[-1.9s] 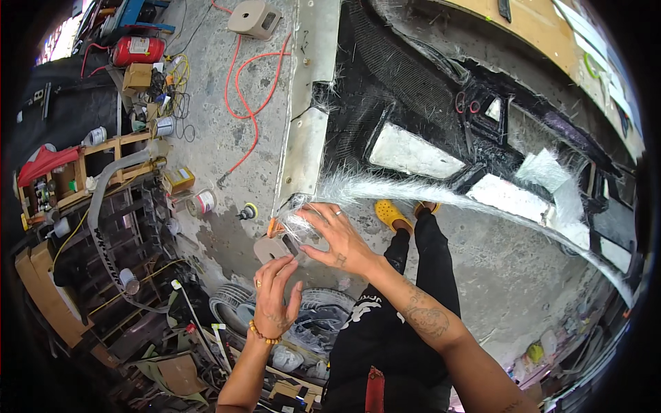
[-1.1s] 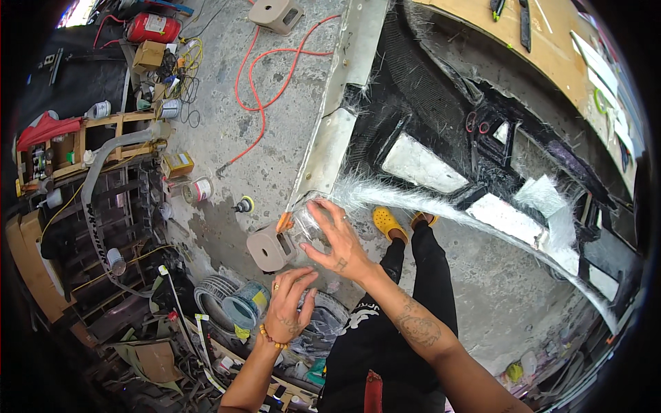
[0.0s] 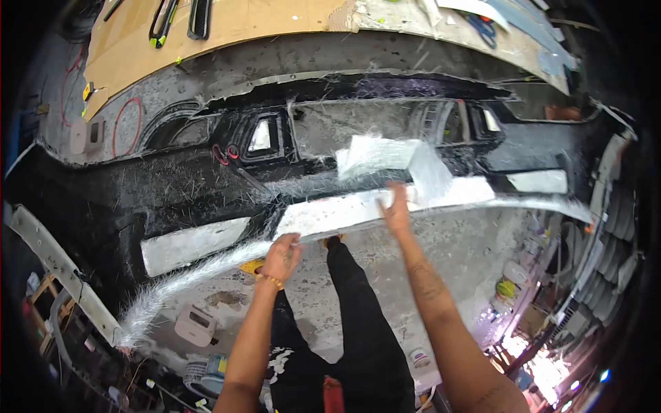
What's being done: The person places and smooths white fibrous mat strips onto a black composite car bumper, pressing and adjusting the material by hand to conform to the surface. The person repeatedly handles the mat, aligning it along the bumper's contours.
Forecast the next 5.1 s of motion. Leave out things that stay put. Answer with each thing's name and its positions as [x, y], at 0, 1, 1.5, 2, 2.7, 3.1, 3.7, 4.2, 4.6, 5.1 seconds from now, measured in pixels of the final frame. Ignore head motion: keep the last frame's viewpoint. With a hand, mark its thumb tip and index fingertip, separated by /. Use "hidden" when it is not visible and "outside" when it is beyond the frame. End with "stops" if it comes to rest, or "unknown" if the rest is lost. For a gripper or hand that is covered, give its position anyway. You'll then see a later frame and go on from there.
small frayed white fiberglass strip: hidden [363, 146] [388, 159] [296, 223] [183, 305] [156, 304] [159, 302] [151, 303] hidden hidden
left hand: [299, 244]/[298, 238] [361, 151]/[352, 154] [388, 173]/[378, 184] [309, 214]/[313, 224] [180, 307]/[182, 310] [147, 315]/[145, 313] [166, 316]/[158, 305] [175, 316]/[166, 305] [305, 285]/[301, 284] [346, 192]/[343, 191]
right hand: [380, 200]/[388, 184] [371, 160]/[373, 149] [384, 147]/[382, 155] [400, 130]/[396, 140] [180, 301]/[182, 301] [162, 294]/[168, 294] [165, 297]/[170, 292] [188, 297]/[175, 293] [352, 202]/[347, 195] [389, 131]/[394, 114]

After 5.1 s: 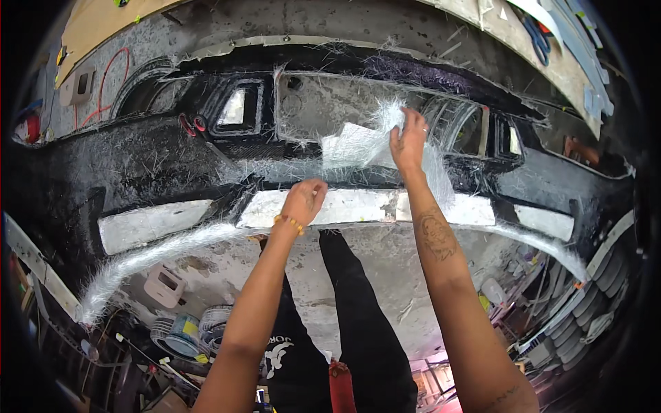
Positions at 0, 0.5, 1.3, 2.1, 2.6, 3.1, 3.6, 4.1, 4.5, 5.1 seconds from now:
small frayed white fiberglass strip: [389, 122] [383, 135] [340, 186] [153, 260] [142, 270] [139, 266] [133, 263] [131, 262] [128, 263] hidden
left hand: [325, 190]/[323, 186] [386, 184]/[372, 157] [347, 190]/[337, 202] [154, 258]/[157, 258] [139, 266]/[140, 265] [131, 265]/[129, 265] [121, 265]/[119, 268] [120, 268]/[116, 267] [144, 271]/[136, 269] [159, 267]/[152, 261]
right hand: [394, 126]/[404, 108] [393, 137]/[397, 132] [360, 178]/[355, 182] [324, 193]/[330, 182] [150, 270]/[156, 264] [150, 260]/[156, 258] [145, 257]/[149, 256] [146, 256]/[151, 255] [162, 268]/[161, 259] [311, 237]/[313, 235]

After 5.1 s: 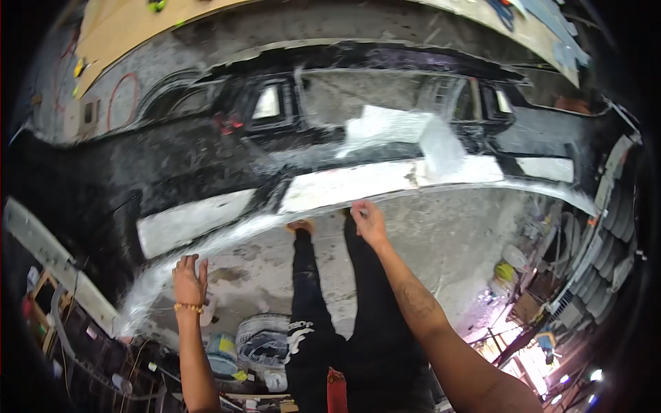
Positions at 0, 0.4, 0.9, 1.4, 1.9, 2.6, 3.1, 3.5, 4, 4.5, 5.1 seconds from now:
frayed white fiberglass strip: [356, 139] [366, 136] [365, 142] [388, 177] [365, 252] [369, 250] [367, 235] [362, 235] [371, 243] [369, 258] [399, 189]
left hand: [205, 262]/[196, 258] [335, 206]/[331, 202] [340, 165]/[339, 165] [383, 200]/[373, 192] [353, 270]/[345, 272] [351, 260]/[347, 260] [343, 243]/[341, 242] [346, 244]/[342, 245] [331, 229]/[315, 213] [337, 234]/[325, 215] [388, 201]/[380, 198]
right hand: [353, 213]/[353, 212] [382, 142]/[385, 134] [373, 143]/[373, 146] [396, 188]/[391, 179] [371, 245]/[366, 241] [386, 245]/[381, 245] [385, 231]/[383, 233] [379, 230]/[377, 233] [386, 247]/[383, 247] [377, 267]/[376, 265] [454, 199]/[449, 195]

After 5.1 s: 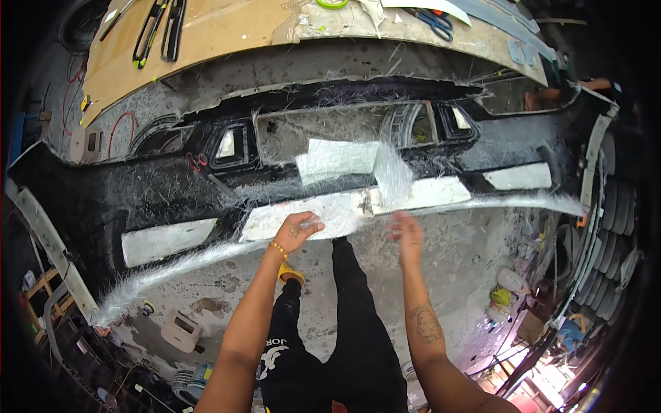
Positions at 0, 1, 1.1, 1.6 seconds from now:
white fiberglass mat sheets: [358, 162] [371, 175] [370, 177] [370, 159]
left hand: [324, 227]/[320, 225] [352, 167]/[347, 162] [358, 168]/[354, 163] [353, 169]/[343, 177]
right hand: [399, 221]/[394, 218] [384, 179]/[385, 171] [385, 182]/[387, 174] [389, 151]/[381, 146]

